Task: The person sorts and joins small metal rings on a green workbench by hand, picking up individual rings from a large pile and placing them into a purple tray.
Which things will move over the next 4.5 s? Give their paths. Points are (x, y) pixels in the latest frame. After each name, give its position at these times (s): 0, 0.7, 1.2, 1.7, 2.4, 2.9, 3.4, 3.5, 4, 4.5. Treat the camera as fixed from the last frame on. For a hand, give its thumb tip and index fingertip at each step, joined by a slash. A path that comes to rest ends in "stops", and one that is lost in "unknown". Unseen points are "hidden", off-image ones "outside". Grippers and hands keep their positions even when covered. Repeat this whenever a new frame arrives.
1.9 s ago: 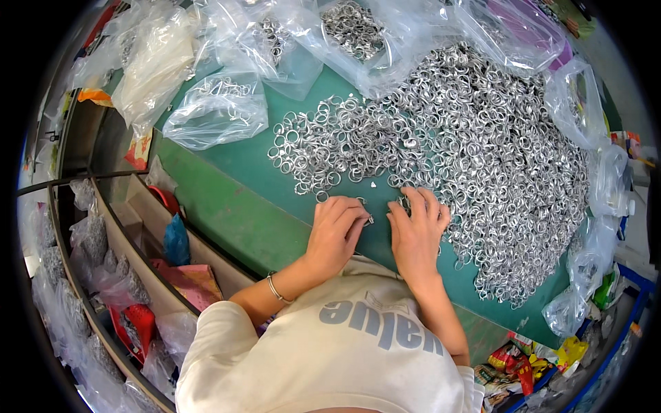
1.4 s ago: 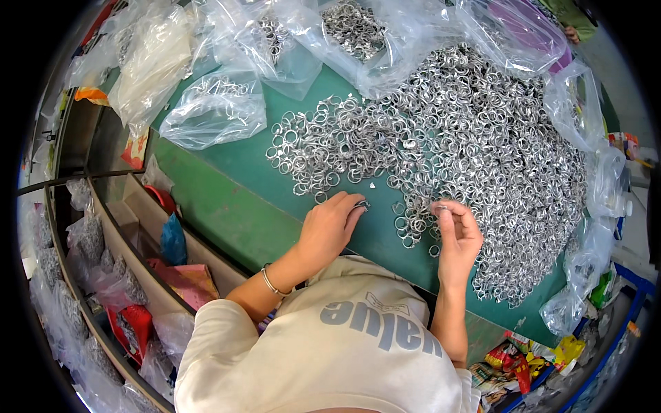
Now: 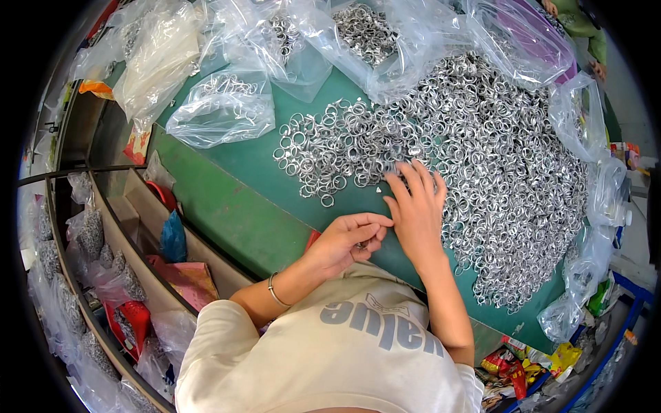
handful of silver rings: (362, 245) (368, 215) (353, 219) (358, 221) (363, 229) hidden hidden hidden hidden (360, 234)
tangled silver rings: hidden (389, 210) (385, 216) (394, 222) (403, 228) (401, 227) (407, 232) (406, 232) (407, 234) (402, 233)
left hand: (378, 225)/(390, 225) (377, 216)/(377, 206) (373, 209)/(371, 203) (386, 220)/(394, 207) (391, 231)/(394, 227) (390, 227)/(395, 221) (391, 224)/(406, 225) (390, 224)/(406, 226) (391, 227)/(407, 228) (393, 239)/(402, 213)
right hand: (391, 200)/(392, 183) (427, 210)/(434, 197) (387, 225)/(392, 212) (395, 228)/(394, 218) (408, 231)/(407, 224) (406, 237)/(411, 230) (412, 237)/(412, 232) (411, 237)/(412, 232) (410, 238)/(413, 237) (409, 241)/(409, 242)

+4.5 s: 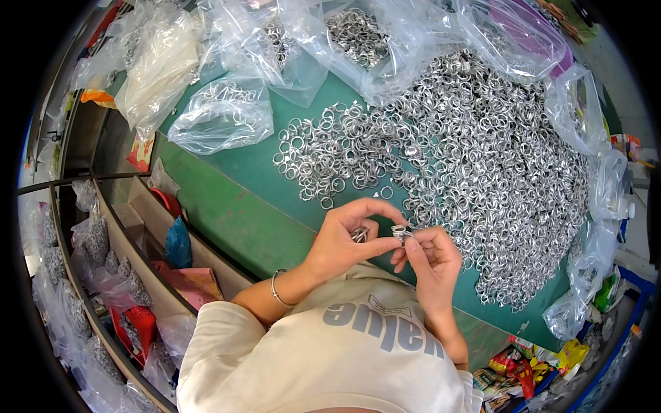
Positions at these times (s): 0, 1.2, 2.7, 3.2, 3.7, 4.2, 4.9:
handful of silver rings: (359, 234) hidden (346, 229) (354, 232) (359, 242) hidden hidden
tangled silver rings: (401, 232) (389, 217) hidden hidden hidden hidden hidden
left hand: (392, 239)/(400, 212) (378, 210)/(386, 208) (357, 203)/(374, 213) (355, 208)/(373, 209) (372, 216)/(389, 220) (385, 200)/(387, 180) (345, 255)/(346, 254)
right hand: (408, 240)/(408, 242) (426, 217)/(427, 206) (422, 230)/(431, 209) (405, 230)/(413, 215) (399, 239)/(408, 220) (413, 239)/(414, 224) (407, 251)/(404, 243)

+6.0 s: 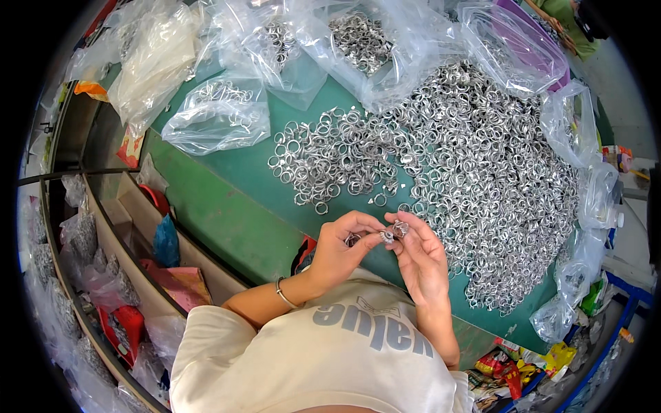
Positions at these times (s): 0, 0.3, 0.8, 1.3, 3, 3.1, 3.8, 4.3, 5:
handful of silver rings: (353, 239) (353, 239) (354, 233) (362, 225) hidden hidden (365, 212) (359, 210) (352, 226)
silver ring: (400, 228) (403, 233) (536, 245) (622, 213) hidden hidden hidden hidden hidden
left hand: (379, 234)/(380, 226) (373, 233)/(374, 225) (376, 231)/(384, 219) (381, 226)/(387, 221) (382, 208)/(389, 180) (386, 210)/(394, 180) (385, 214)/(395, 191) (384, 212)/(391, 197) (363, 202)/(376, 202)
right hand: (407, 234)/(397, 212) (395, 240)/(391, 220) (528, 231)/(527, 233) (615, 207)/(616, 212) (404, 205)/(407, 202) (404, 206)/(406, 204) (397, 207)/(397, 199) (404, 212)/(402, 200) (397, 201)/(400, 196)

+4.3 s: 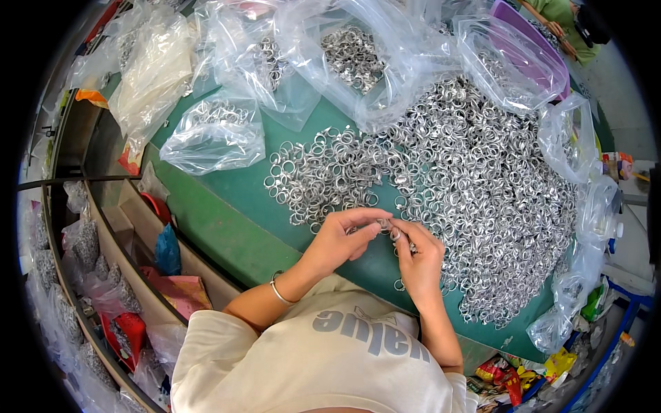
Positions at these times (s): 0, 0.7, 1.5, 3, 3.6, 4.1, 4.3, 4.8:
handful of silver rings: (353, 229) (346, 246) (326, 225) (325, 244) (331, 214) (323, 227) (325, 237) (323, 243)
small bunch of silver rings: (411, 247) (412, 231) (411, 217) (408, 223) hidden hidden hidden (391, 221)
left hand: (378, 232)/(385, 217) (357, 222)/(371, 221) (344, 214)/(346, 200) (332, 221)/(337, 236) (339, 212)/(335, 198) (338, 215)/(346, 214) (337, 216)/(347, 217) (323, 211)/(348, 221)
right hand: (398, 231)/(396, 220) (392, 220)/(395, 215) (394, 207)/(397, 204) (382, 215)/(386, 216) (362, 208)/(367, 205) (404, 214)/(400, 196) (408, 221)/(404, 203) (366, 221)/(362, 218)

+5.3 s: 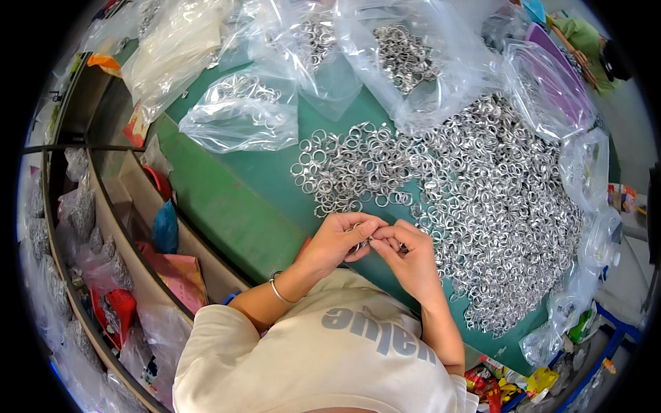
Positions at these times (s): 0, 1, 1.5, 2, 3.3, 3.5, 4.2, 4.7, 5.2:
handful of silver rings: (359, 245) (332, 218) (333, 202) hidden hidden hidden hidden (340, 201) hidden
small bunch of silver rings: (402, 248) (413, 228) (419, 217) hidden hidden hidden hidden hidden hidden
left hand: (372, 219)/(383, 225) (350, 203)/(355, 197) (345, 199)/(341, 182) (360, 194)/(362, 176) (357, 205)/(356, 200) (362, 204)/(359, 200) (363, 194)/(364, 183) (351, 196)/(351, 181) (362, 176)/(360, 167)
right hand: (375, 243)/(375, 237) (376, 197)/(383, 184) (411, 203)/(406, 199) (429, 201)/(423, 204) (439, 205)/(446, 199) (397, 201)/(403, 192) (387, 193)/(388, 185) (375, 180)/(379, 187) (398, 177)/(404, 189)

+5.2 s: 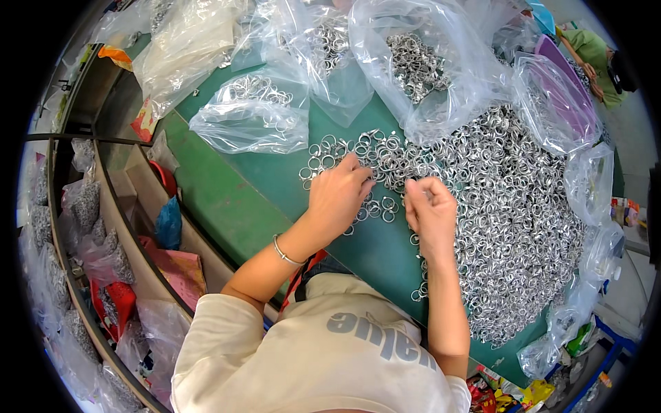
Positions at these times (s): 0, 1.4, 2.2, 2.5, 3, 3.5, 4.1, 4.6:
handful of silver rings: hidden (333, 202) (318, 198) (322, 198) (354, 221) (355, 223) (342, 230) (329, 229)
small bunch of silver rings: hidden hidden hidden (414, 236) (421, 239) (428, 241) (411, 217) (416, 224)
left hand: (370, 182)/(369, 174) (347, 198)/(344, 189) (332, 187)/(331, 180) (335, 190)/(335, 180) (360, 228)/(361, 212) (362, 223)/(364, 215) (352, 231)/(351, 219) (345, 231)/(339, 216)
right hand: (406, 186)/(411, 198) (379, 204)/(388, 203) (367, 202)/(366, 190) (403, 211)/(403, 218) (380, 219)/(383, 205) (436, 219)/(422, 216) (402, 205)/(404, 197) (397, 217)/(398, 219)

